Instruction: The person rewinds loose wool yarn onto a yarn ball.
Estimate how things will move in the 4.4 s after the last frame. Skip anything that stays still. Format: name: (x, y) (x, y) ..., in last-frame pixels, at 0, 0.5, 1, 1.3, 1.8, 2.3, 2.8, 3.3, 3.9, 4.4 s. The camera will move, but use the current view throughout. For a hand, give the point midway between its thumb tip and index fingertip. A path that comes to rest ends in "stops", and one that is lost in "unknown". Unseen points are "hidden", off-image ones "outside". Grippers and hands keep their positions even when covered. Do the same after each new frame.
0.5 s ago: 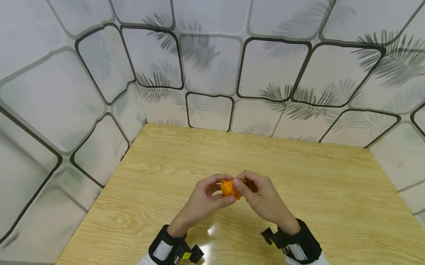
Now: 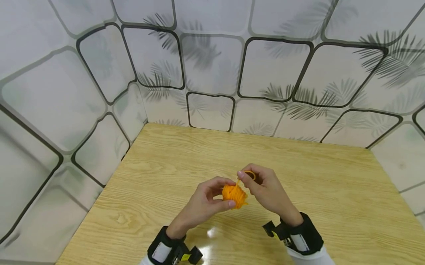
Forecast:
orange yarn ball: (234, 196) (235, 201) (229, 192) (221, 178) (214, 166) (221, 172) (228, 178) (226, 176) (232, 171) (230, 165)
left hand: (236, 193) (235, 198) (227, 189) (218, 176) (211, 164) (221, 170) (229, 177) (228, 172) (234, 169) (230, 165)
right hand: (238, 178) (246, 168) (240, 175) (234, 185) (227, 198) (229, 196) (230, 192) (227, 189) (235, 171) (230, 167)

